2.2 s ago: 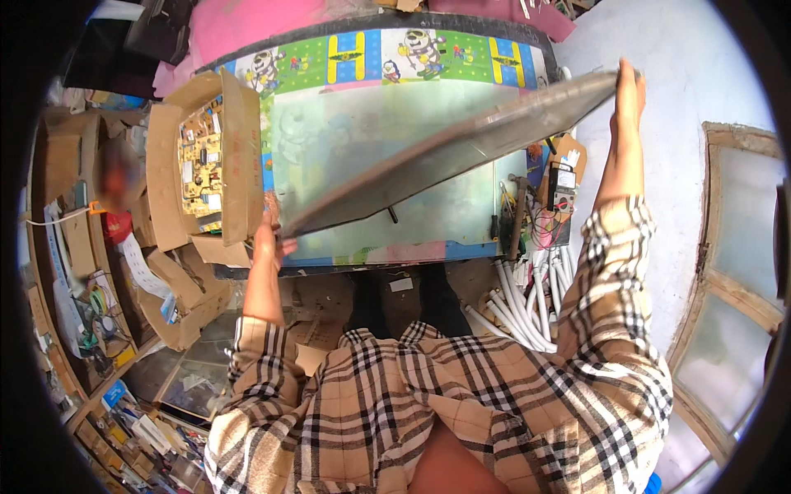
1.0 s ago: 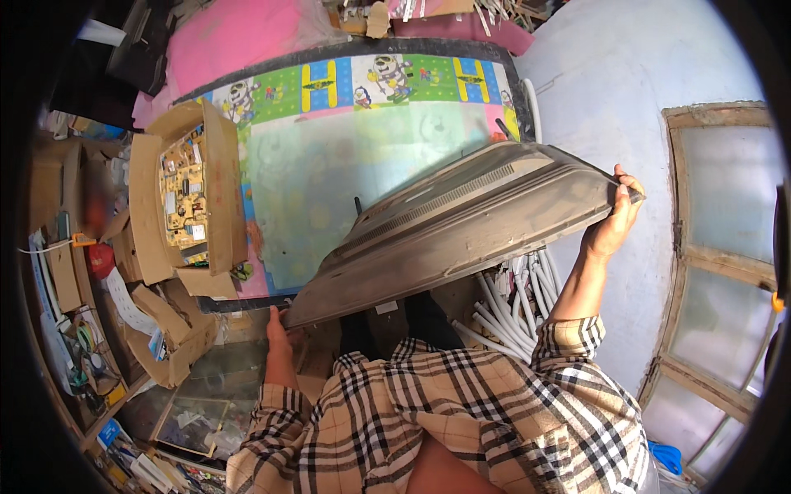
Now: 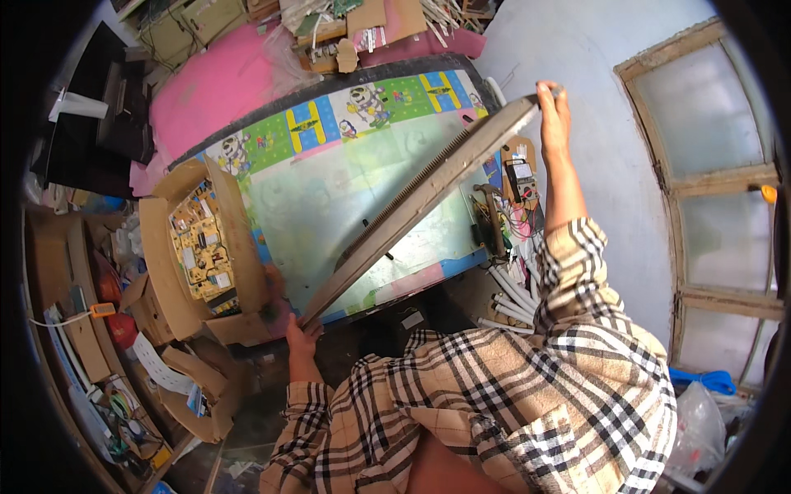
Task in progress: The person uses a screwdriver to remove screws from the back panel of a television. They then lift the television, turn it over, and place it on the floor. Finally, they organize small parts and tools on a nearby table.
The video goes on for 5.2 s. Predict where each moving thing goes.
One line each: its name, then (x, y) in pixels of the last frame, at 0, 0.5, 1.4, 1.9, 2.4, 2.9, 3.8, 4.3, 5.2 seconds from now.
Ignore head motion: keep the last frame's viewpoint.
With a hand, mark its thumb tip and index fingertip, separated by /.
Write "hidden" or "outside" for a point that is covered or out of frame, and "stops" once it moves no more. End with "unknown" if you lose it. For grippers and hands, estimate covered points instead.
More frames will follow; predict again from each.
dusty black flat-screen television: (423, 198) (438, 197) (447, 162) (446, 106) (434, 99) (409, 113) (417, 99) (454, 113) (487, 122)
left hand: (288, 315)/(305, 314) (307, 295)/(334, 313) (285, 313)/(309, 337) (320, 268)/(352, 293) (323, 257)/(358, 284) (311, 242)/(343, 264) (356, 211)/(372, 221) (450, 207)/(471, 235) (439, 202)/(445, 220)
right hand: (541, 86)/(540, 87) (560, 85)/(557, 80) (540, 65)/(537, 68) outside outside (501, 62)/(499, 68) (364, 190)/(390, 198) (490, 162)/(493, 174) (550, 191)/(567, 206)

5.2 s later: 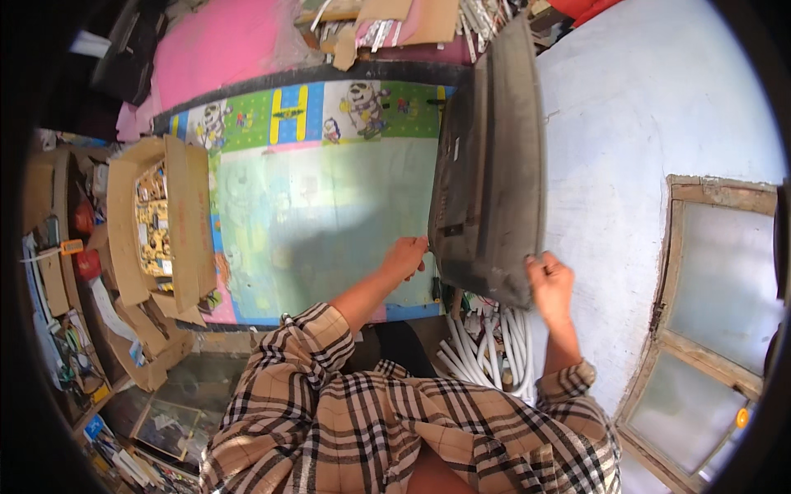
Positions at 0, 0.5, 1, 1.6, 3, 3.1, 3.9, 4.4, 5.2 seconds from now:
dusty black flat-screen television: (492, 173) (492, 183) (494, 172) (465, 258) (297, 222) (300, 215) (302, 300) (329, 345) (296, 457)
left hand: (423, 235)/(424, 250) (525, 123)/(495, 119) (513, 109)/(497, 99) (446, 125)/(420, 130) (161, 216)/(175, 213) (160, 197)/(172, 189) (178, 364)/(192, 351) (247, 437)/(253, 427) outside
right hand: (530, 261)/(541, 278) (476, 296)/(491, 305) (476, 297)/(490, 305) (523, 382)/(540, 385) (532, 222)/(520, 211) (524, 218)/(510, 208) (508, 194)/(500, 185) (468, 141)/(458, 141) (149, 260)/(158, 270)

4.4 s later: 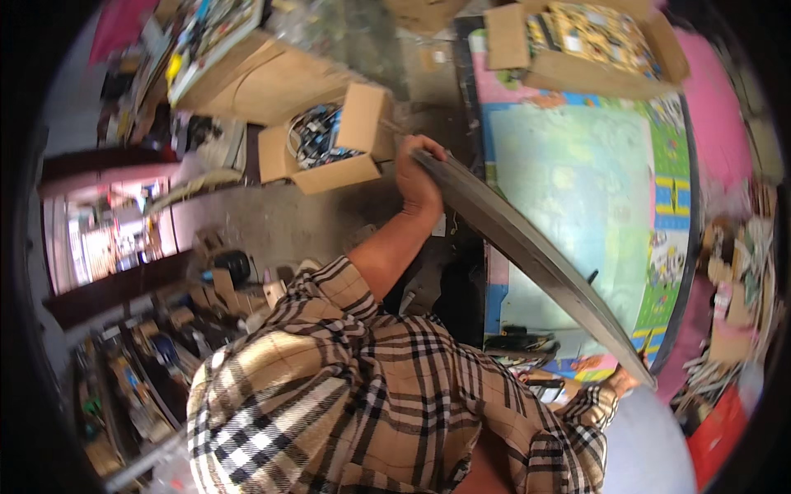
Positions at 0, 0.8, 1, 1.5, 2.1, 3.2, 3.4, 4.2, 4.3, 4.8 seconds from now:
dusty black flat-screen television: (525, 253) (391, 213) (304, 236) (207, 284) (175, 283) (89, 235) (90, 218) (121, 178) (119, 181) (116, 203)
left hand: (417, 130)/(443, 146) (218, 262)/(224, 253) (195, 325)/(197, 310) (158, 408)/(153, 388) (121, 345)/(125, 334) (46, 293)/(46, 285) (49, 271)/(50, 264) (103, 223)/(105, 217) (102, 228)/(104, 221) (102, 243)/(104, 238)
right hand: (644, 364)/(645, 356) (674, 96)/(659, 96) (570, 1)/(555, 10) outside/(383, 6) (300, 114)/(294, 120) (145, 140)/(143, 140) (143, 122)/(141, 121) (154, 88)/(155, 91) (150, 91)/(150, 94) (135, 120)/(137, 121)

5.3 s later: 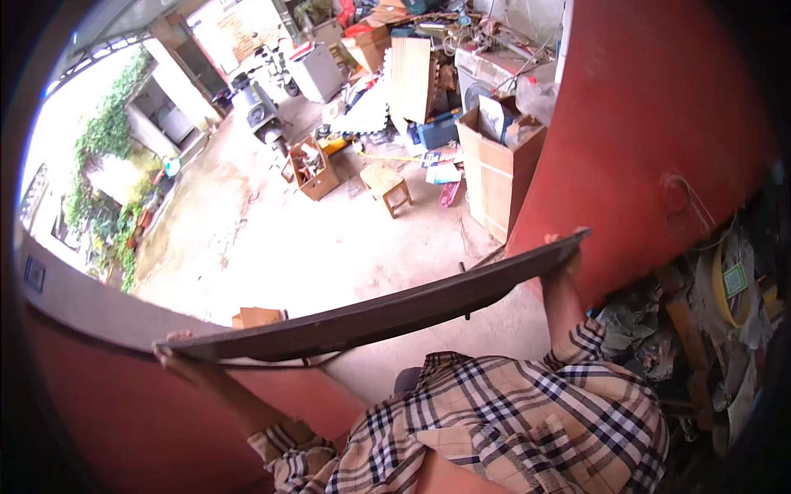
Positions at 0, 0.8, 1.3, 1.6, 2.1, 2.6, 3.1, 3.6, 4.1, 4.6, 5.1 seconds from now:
dusty black flat-screen television: (389, 315) (343, 78) outside outside outside (541, 8) (549, 14) stops
left hand: (157, 349)/(165, 339) (142, 156)/(141, 156) outside outside outside outside outside outside outside outside outside
right hand: (575, 235)/(562, 239) (478, 16)/(466, 9) outside outside outside (628, 5)/(634, 11) (642, 18)/(653, 27) (640, 8)/(644, 12) (641, 10)/(649, 22) (625, 7)/(635, 14) outside

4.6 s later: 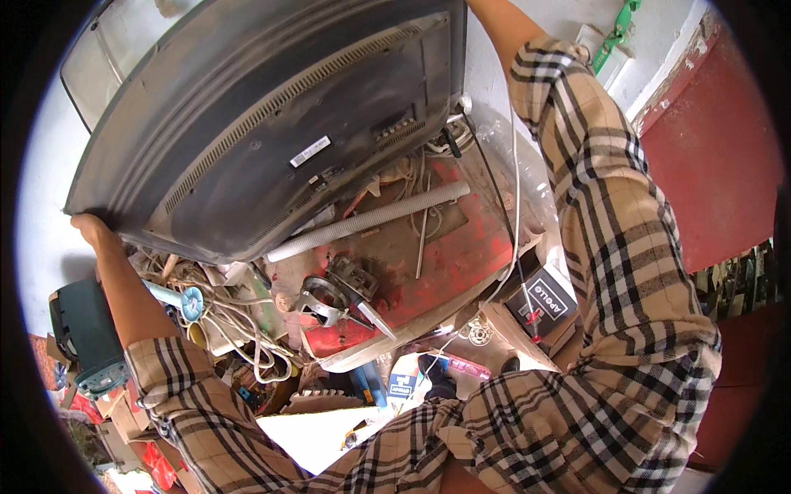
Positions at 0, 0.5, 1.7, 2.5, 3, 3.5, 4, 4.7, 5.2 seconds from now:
dusty black flat-screen television: (278, 123) (290, 112) (290, 112) (290, 112) (290, 112) (290, 112) hidden hidden hidden
left hand: (77, 215)/(90, 203) (80, 233)/(90, 231) (467, 400)/(461, 383) (641, 303)/(651, 304) (713, 318)/(717, 303) (692, 247)/(686, 255) (729, 219)/(733, 233) (736, 181)/(738, 190) (732, 165)/(736, 172)
right hand: outside outside (633, 336)/(628, 338) (653, 327)/(654, 314) (686, 310)/(677, 303) (730, 278)/(721, 271) (732, 215)/(735, 208) (736, 182)/(735, 176) (736, 169)/(734, 167)

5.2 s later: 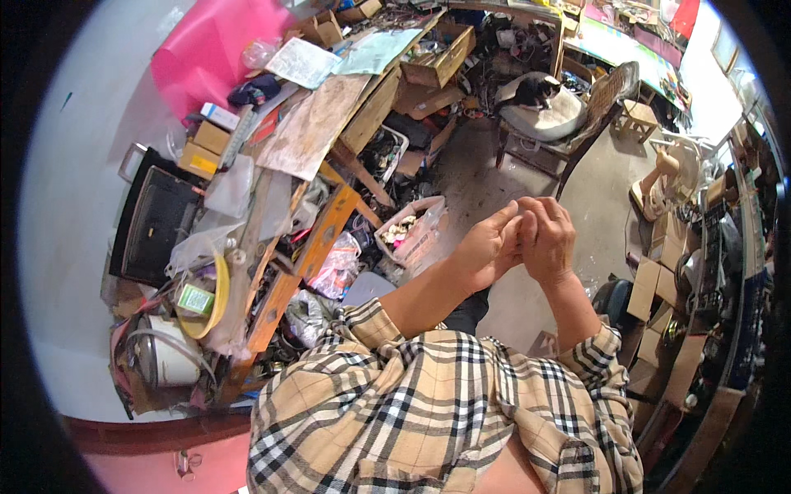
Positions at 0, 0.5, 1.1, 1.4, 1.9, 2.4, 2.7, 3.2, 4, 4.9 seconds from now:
left hand: (509, 202)/(542, 216) (595, 114)/(624, 134) (694, 128)/(700, 136) (708, 102)/(712, 118) (689, 89)/(687, 90) (686, 64)/(695, 75) (678, 57)/(684, 66) (631, 32)/(636, 38) (583, 23)/(587, 28) (586, 5)/(589, 9)
right hand: (529, 212)/(526, 202) (597, 129)/(601, 108) (697, 130)/(691, 121) (706, 140)/(706, 141) (698, 91)/(687, 86) (680, 99)/(678, 103) (688, 157)/(687, 161) (676, 117)/(677, 123) (648, 63)/(649, 67) (647, 37)/(649, 40)

